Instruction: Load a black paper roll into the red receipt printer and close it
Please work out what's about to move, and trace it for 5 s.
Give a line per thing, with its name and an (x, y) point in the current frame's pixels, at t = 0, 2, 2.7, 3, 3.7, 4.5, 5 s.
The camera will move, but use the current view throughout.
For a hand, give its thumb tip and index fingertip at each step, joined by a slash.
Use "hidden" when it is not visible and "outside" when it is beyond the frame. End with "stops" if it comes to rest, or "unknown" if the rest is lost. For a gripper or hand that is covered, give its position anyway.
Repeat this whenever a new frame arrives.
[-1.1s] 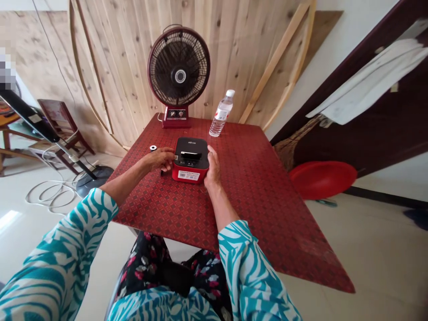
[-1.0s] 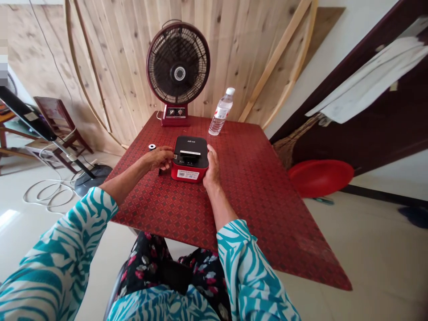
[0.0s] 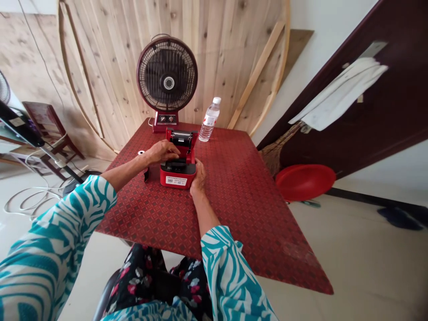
black paper roll with white core: (179, 158) (155, 151) (153, 148) stops
black paper roll with white core: (141, 153) hidden (140, 157) (172, 152) (176, 160) (179, 156) (179, 156)
left hand: (177, 157)/(179, 157) (157, 153)/(156, 144) (144, 158)/(142, 154) (170, 156)/(173, 147) (179, 160)/(182, 159) (168, 163)/(173, 165) (170, 165)/(168, 153)
right hand: (198, 164)/(192, 159) (196, 164)/(194, 161) (196, 164)/(193, 161) (196, 164)/(193, 160) (195, 163)/(193, 159) (201, 140)/(198, 139) (201, 154)/(192, 156)

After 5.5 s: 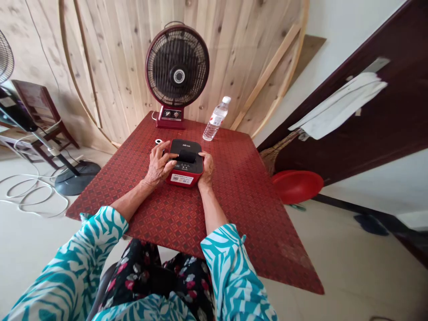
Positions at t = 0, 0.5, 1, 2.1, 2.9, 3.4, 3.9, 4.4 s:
black paper roll with white core: (190, 154) (190, 154) (190, 154) (190, 154) (190, 154) (192, 152) (187, 153) (187, 136)
left hand: (176, 161)/(177, 156) (170, 153)/(170, 151) (170, 156)/(171, 151) (170, 158)/(173, 151) (171, 149)/(170, 146) (187, 153)/(189, 151) (176, 152)/(181, 156) (180, 141)/(182, 133)

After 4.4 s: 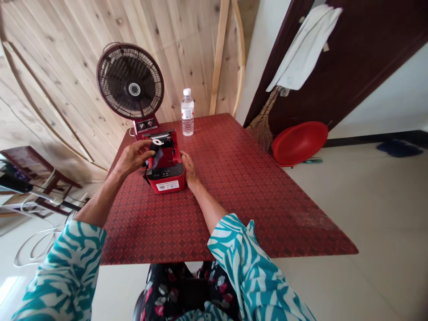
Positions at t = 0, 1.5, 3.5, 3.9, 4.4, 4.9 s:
black paper roll with white core: hidden (124, 149) (159, 165) stops
black paper roll with white core: (156, 147) hidden (132, 170) stops
left hand: (153, 154)/(153, 145) (127, 150)/(124, 147) (155, 175)/(160, 169) (157, 176)/(155, 166) (150, 171)/(154, 166) (142, 166)/(144, 161)
right hand: (183, 155)/(177, 151) (182, 155)/(177, 152) (176, 134)/(170, 139) (185, 143)/(175, 150) (185, 152)/(176, 155) (183, 154)/(178, 149)

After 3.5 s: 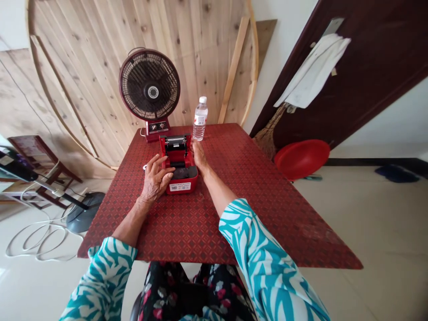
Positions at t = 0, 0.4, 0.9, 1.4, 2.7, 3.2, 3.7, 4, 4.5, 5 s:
left hand: (170, 175)/(174, 170) (172, 176)/(169, 166) (165, 171)/(168, 167) (157, 165)/(158, 160) (163, 171)/(163, 160) (163, 171)/(163, 161) (165, 173)/(164, 162) (164, 172)/(164, 162) (176, 160)/(179, 159) (176, 166)/(180, 164)
right hand: (192, 138)/(184, 142) (200, 148)/(188, 153) (199, 156)/(188, 158) (197, 158)/(191, 153) (197, 158)/(190, 152) stops

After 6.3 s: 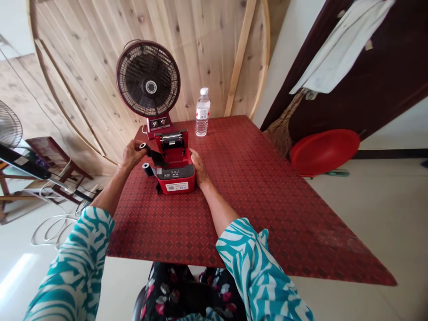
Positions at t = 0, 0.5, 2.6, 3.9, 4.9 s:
black paper roll with white core: (145, 149) (135, 149) (146, 160) stops
black paper roll with white core: (147, 169) (147, 169) (147, 169) (161, 141) (177, 167)
left hand: (146, 150)/(144, 146) (139, 151)/(133, 150) (150, 176)/(147, 167) (160, 133)/(167, 133) (184, 164)/(184, 165)
right hand: (193, 153)/(186, 149) (193, 153)/(187, 149) (203, 164)/(199, 158) (199, 164)/(194, 160) (199, 166)/(194, 162)

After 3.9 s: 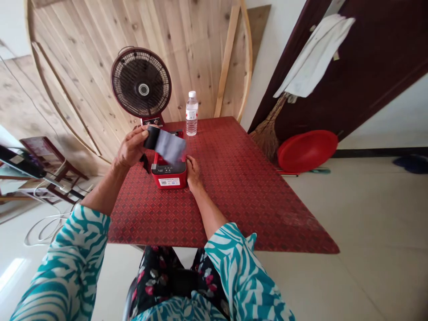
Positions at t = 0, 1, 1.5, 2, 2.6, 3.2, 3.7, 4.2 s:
black paper roll with white core: (152, 137) (168, 163) (168, 162) (168, 162) hidden hidden hidden hidden
left hand: (150, 131)/(158, 131) (174, 160)/(174, 161) (158, 158)/(169, 166) (161, 168)/(167, 167) (157, 170)/(162, 160) (143, 160)/(149, 161) (155, 168)/(157, 159) (157, 169)/(161, 162)
right hand: (188, 160)/(184, 157) (189, 161)/(184, 158) (189, 162)/(186, 158) (188, 133)/(180, 135) (191, 154)/(184, 155) (193, 158)/(190, 153) (192, 159)/(186, 157) (191, 158)/(186, 157)

